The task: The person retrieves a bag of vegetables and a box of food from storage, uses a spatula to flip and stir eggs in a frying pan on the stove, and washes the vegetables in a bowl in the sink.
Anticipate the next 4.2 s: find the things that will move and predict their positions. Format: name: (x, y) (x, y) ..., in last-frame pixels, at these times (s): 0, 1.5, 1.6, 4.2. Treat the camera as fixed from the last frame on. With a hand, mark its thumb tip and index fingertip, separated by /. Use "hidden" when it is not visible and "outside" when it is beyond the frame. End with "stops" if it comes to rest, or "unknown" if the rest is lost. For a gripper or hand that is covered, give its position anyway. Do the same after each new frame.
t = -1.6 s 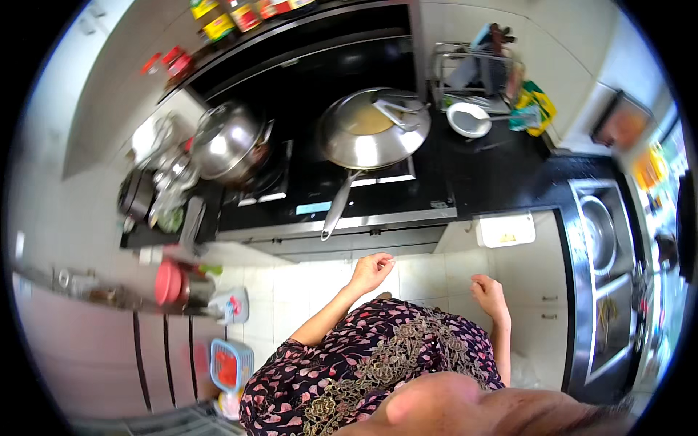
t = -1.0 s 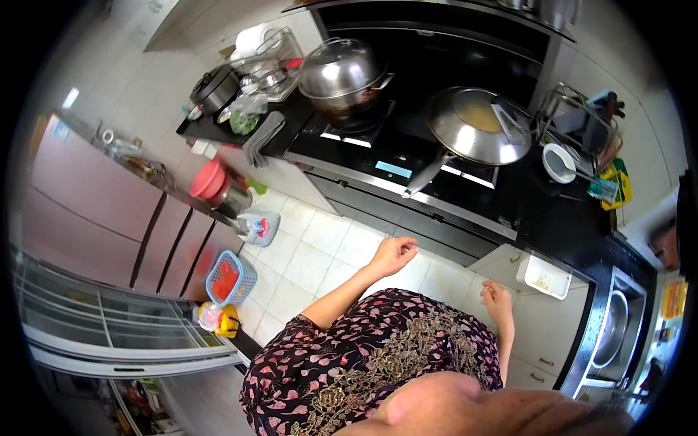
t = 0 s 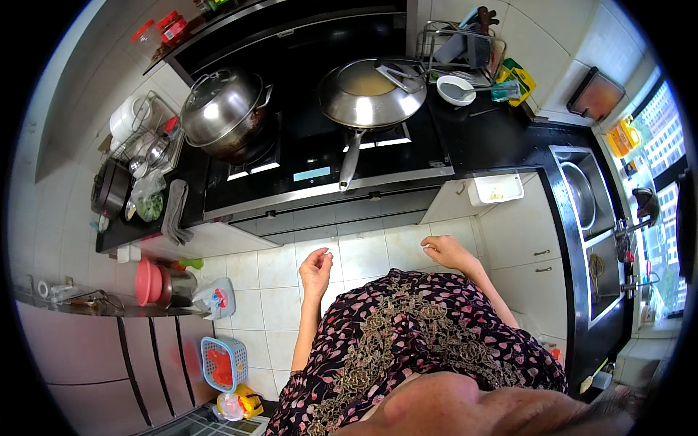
clear plastic bag of green vegetables: (148, 199) (148, 199) (148, 199) (518, 85)
left hand: (330, 254)/(327, 249) (171, 237)/(146, 227) (163, 223)/(139, 214) (526, 59)/(520, 56)
right hand: (427, 251)/(424, 245) (349, 266)/(351, 264) (335, 261)/(338, 259) (506, 297)/(504, 296)

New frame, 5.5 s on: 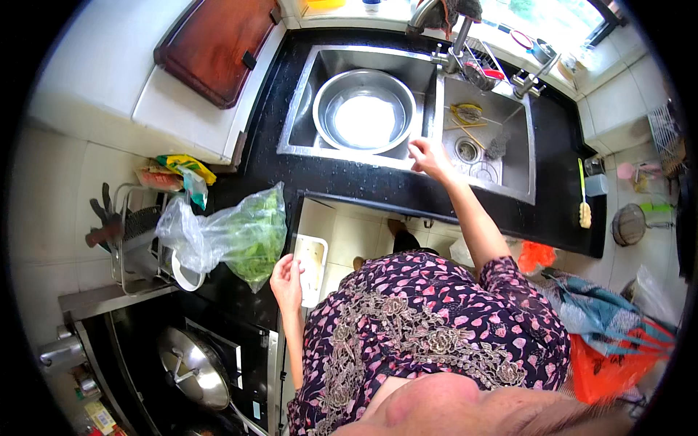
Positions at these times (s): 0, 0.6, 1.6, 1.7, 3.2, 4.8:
stainless steel basin: (364, 111) (359, 118) (360, 111) (360, 111) (374, 98) (377, 108)
left hand: (294, 263)/(291, 256) (314, 264)/(309, 260) (305, 287)/(301, 281) (304, 287)/(300, 281) (303, 277)/(300, 273) (313, 256)/(312, 250)
right hand: (409, 145)/(409, 146) (392, 128)/(394, 125) (382, 95)/(383, 95) (380, 93)/(380, 92) (402, 82)/(407, 85) (425, 153)/(420, 157)

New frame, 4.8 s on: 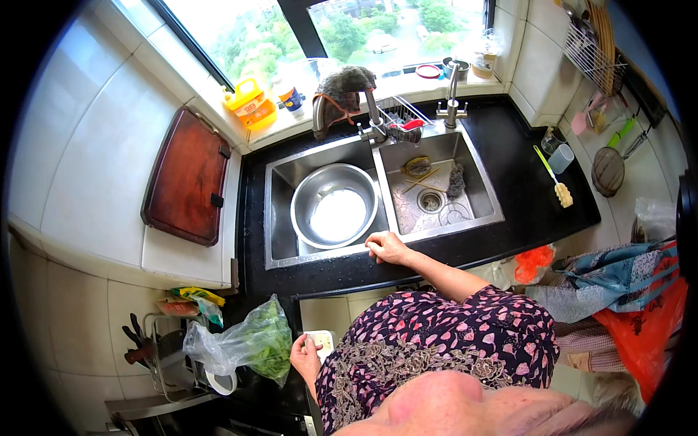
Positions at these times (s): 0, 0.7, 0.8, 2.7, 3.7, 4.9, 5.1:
clear plastic bag of green vegetables: (251, 341) (251, 341) (251, 341) (249, 293) (269, 285) stops
left hand: (309, 340)/(307, 336) (301, 342)/(287, 332) (302, 342)/(285, 332) (233, 315)/(231, 309) (293, 366)/(286, 363) (302, 366)/(300, 362) (304, 367)/(302, 363)
right hand: (369, 244)/(366, 247) (359, 248)/(363, 255) (360, 249)/(363, 256) (341, 281)/(348, 282) (333, 281)/(337, 283) (337, 283)/(341, 282) (335, 287)/(339, 286)

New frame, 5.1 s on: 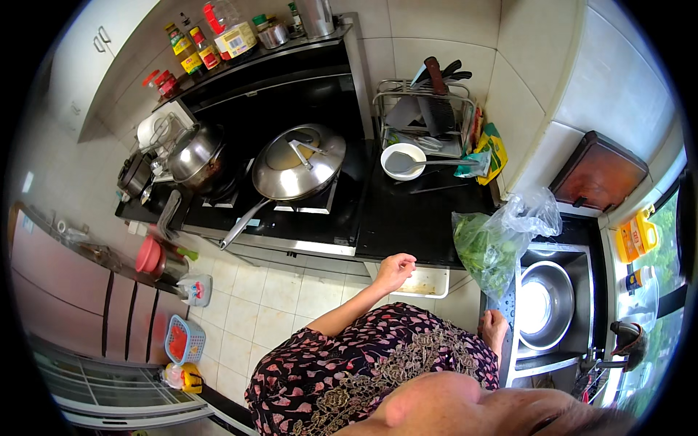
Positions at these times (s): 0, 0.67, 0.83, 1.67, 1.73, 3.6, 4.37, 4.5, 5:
clear plastic bag of green vegetables: (497, 241) (497, 241) (495, 244) (485, 249) (490, 250) (477, 253) (489, 234) stops
left hand: (412, 263)/(414, 261) (417, 261)/(419, 258) (413, 260)/(415, 256) (486, 245)/(479, 218) (483, 238)/(475, 199) (448, 202)/(461, 195) (433, 204)/(429, 191) (426, 217)/(426, 211) (454, 246)/(455, 244)
right hand: (489, 312)/(485, 315) (527, 219)/(543, 199) (511, 228)/(520, 215) (495, 275)/(507, 267) (497, 273)/(514, 262) (507, 254)/(507, 246) (516, 292)/(527, 282) (511, 314)/(516, 308) (508, 341)/(510, 339)

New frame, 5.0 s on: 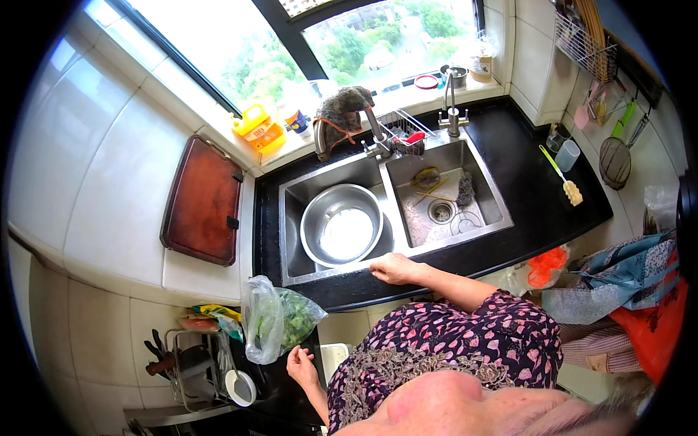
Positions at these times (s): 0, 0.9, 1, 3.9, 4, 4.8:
left hand: (299, 350)/(299, 347) (314, 360)/(305, 360) (314, 361)/(306, 361) (342, 383)/(334, 382) (356, 396)/(349, 396) (365, 432)/(359, 433)
right hand: (375, 275)/(374, 270) (376, 289)/(380, 279) (376, 289)/(380, 279) (355, 277)/(352, 272) (343, 306)/(339, 303) (336, 382)/(332, 377)

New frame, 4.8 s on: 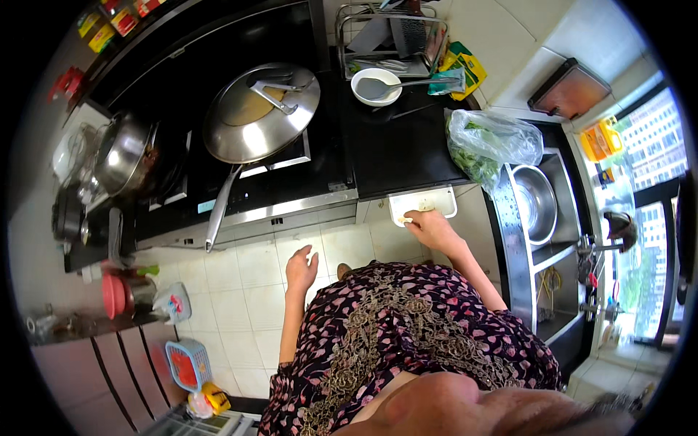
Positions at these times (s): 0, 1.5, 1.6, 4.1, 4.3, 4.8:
left hand: (317, 254)/(310, 246) (297, 252)/(292, 248) (299, 251)/(294, 248) (165, 335)/(164, 330) (116, 317)/(115, 311) (55, 227)/(52, 219)
right hand: (409, 224)/(408, 218) (397, 102)/(387, 93) (397, 102)/(393, 98) unknown

